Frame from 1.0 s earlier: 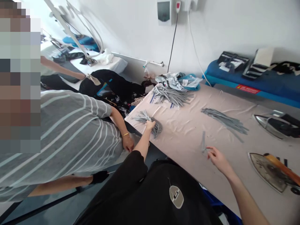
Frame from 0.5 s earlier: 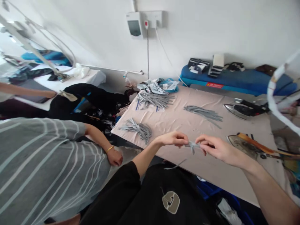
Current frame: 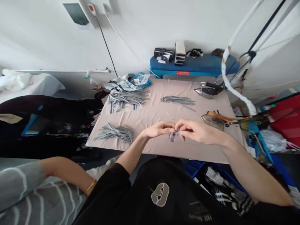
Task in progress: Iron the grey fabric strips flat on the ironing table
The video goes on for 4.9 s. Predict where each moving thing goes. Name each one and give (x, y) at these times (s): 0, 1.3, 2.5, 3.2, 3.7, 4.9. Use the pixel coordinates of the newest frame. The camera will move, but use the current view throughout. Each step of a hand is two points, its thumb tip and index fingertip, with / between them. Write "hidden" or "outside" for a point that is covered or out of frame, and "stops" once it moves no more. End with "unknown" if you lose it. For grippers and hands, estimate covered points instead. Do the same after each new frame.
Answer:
knotted grey fabric strip: (173, 135) (168, 122) stops
knotted grey fabric strip: hidden (186, 106) (178, 110) (176, 106) hidden hidden
left hand: (176, 130)/(176, 135) (162, 121)/(162, 123) stops
right hand: (179, 133)/(176, 133) (191, 122)/(189, 124) (188, 121)/(189, 124) (180, 119)/(177, 116) (187, 115)/(184, 113) (210, 115)/(211, 108)

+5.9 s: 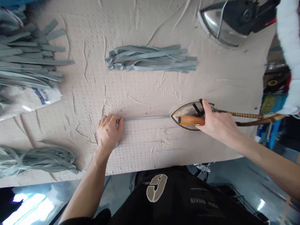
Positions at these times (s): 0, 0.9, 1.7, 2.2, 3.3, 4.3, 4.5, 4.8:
steam iron with wooden handle: (191, 117) (172, 119) (143, 122) (133, 125) (197, 117) (153, 122) (139, 124) (126, 125)
knotted grey fabric strip: (135, 118) (126, 123) (112, 133) (112, 146) (120, 126) (122, 128) (110, 134) (88, 153)
left hand: (121, 119)/(121, 122) (115, 124)/(116, 126) (109, 130)/(109, 126) (106, 131)/(106, 127) (157, 133)/(157, 118) (123, 143)/(123, 129) (111, 144)/(110, 132) (72, 152)/(66, 141)
right hand: (196, 122)/(205, 99) (173, 124)/(180, 100) (142, 130)/(144, 103) (131, 129)/(131, 114) (201, 120)/(216, 98) (151, 130)/(156, 102) (133, 132)/(135, 106) (122, 132)/(123, 110)

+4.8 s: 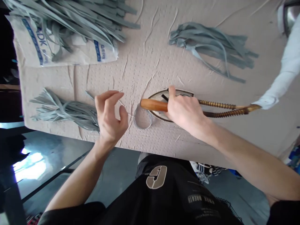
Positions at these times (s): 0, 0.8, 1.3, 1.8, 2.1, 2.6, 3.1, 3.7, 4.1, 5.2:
steam iron with wooden handle: (162, 104) (256, 121) (257, 121) (257, 121) (257, 121) (257, 121) (257, 121) (257, 119) (225, 123) (207, 116)
knotted grey fabric strip: (137, 115) (152, 110) (193, 106) (174, 95) (163, 107) (160, 108) (161, 107) (161, 107) (160, 107) (152, 105)
left hand: (123, 109)/(127, 94) (146, 111)/(146, 109) (192, 102)/(202, 91) (163, 86)/(167, 76) (152, 104)/(153, 100) (204, 112)/(205, 104) (204, 110)/(204, 101) (206, 111)/(205, 100) (206, 111)/(204, 100) (179, 107)/(180, 97)
right hand: (167, 107)/(172, 86) (269, 116)/(266, 110) (194, 120)/(186, 121) (224, 114)/(220, 119) (217, 115)/(213, 117) (200, 127)/(198, 116) (199, 126)/(198, 115) (259, 120)/(293, 107) (227, 129)/(255, 111) (206, 123)/(227, 100)

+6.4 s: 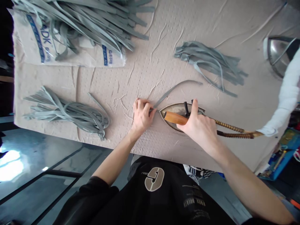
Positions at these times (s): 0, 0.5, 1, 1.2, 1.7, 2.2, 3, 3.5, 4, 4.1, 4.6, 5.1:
steam iron with wooden handle: (178, 116) (174, 114) (182, 117) (204, 124) (213, 128) (186, 120) (179, 115) (165, 106) (179, 116) (179, 116) (173, 114) (162, 109)
knotted grey fabric strip: (156, 108) (155, 106) (151, 109) (150, 110) (154, 110) (160, 87) (142, 86) (142, 87) (143, 87) (143, 86) (142, 88) (140, 89)
left hand: (155, 109)/(153, 108) (150, 109)/(151, 111) (149, 109)/(148, 111) (149, 109)/(148, 110) (185, 116)/(189, 106) (169, 111)/(170, 96) (154, 107)/(158, 98) (145, 105)/(148, 99) (154, 107)/(155, 107) (154, 106)/(155, 107) (151, 107)/(151, 110) (145, 105)/(151, 102)
right hand: (178, 122)/(198, 99) (173, 119)/(190, 97) (187, 123)/(197, 110) (211, 130)/(221, 118) (223, 133)/(246, 118) (193, 126)/(209, 107) (178, 120)/(199, 99) (168, 111)/(184, 90) (183, 122)/(206, 103) (182, 121)/(205, 105) (170, 118)/(196, 101) (167, 112)/(182, 94)

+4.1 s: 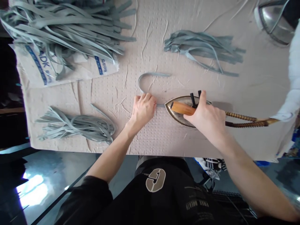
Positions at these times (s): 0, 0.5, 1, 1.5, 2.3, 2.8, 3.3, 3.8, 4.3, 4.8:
steam iron with wooden handle: (182, 110) (176, 110) (162, 106) (214, 111) (222, 116) hidden hidden hidden (254, 104) (254, 104)
knotted grey fabric strip: (141, 87) (140, 89) (138, 90) (151, 106) outside (207, 38) hidden hidden hidden hidden
knotted grey fabric strip: hidden hidden hidden hidden hidden hidden hidden (111, 122) (206, 136) (175, 127)
left hand: (155, 103)/(156, 104) (152, 105)/(153, 109) (146, 104)/(151, 101) (153, 109)/(152, 107) unknown
right hand: (185, 113)/(206, 91) (173, 111)/(196, 89) (168, 106)/(180, 85) (231, 109)/(244, 96) (258, 110)/(260, 102) unknown

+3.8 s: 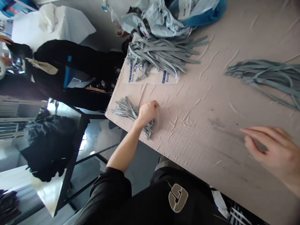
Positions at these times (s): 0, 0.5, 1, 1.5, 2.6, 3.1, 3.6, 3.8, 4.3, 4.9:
knotted grey fabric strip: (156, 119) (261, 170) (213, 147) (213, 146) (219, 147) (298, 123) (214, 129) (215, 129) (209, 127) (211, 128)
left hand: (156, 107)/(156, 107) (236, 154)/(245, 144) (200, 143)/(202, 143) (211, 151)/(209, 144) (216, 150)/(214, 151) outside/(273, 125) (202, 125)/(197, 128) (203, 123)/(200, 120) (261, 146)/(267, 136) (269, 148)/(268, 130)
right hand: (247, 138)/(241, 132) (238, 151)/(217, 142) outside (224, 147)/(216, 142) (234, 146)/(216, 146) outside (282, 151)/(266, 156) (290, 162)/(281, 155) (249, 163)/(253, 149) (256, 163)/(266, 151)

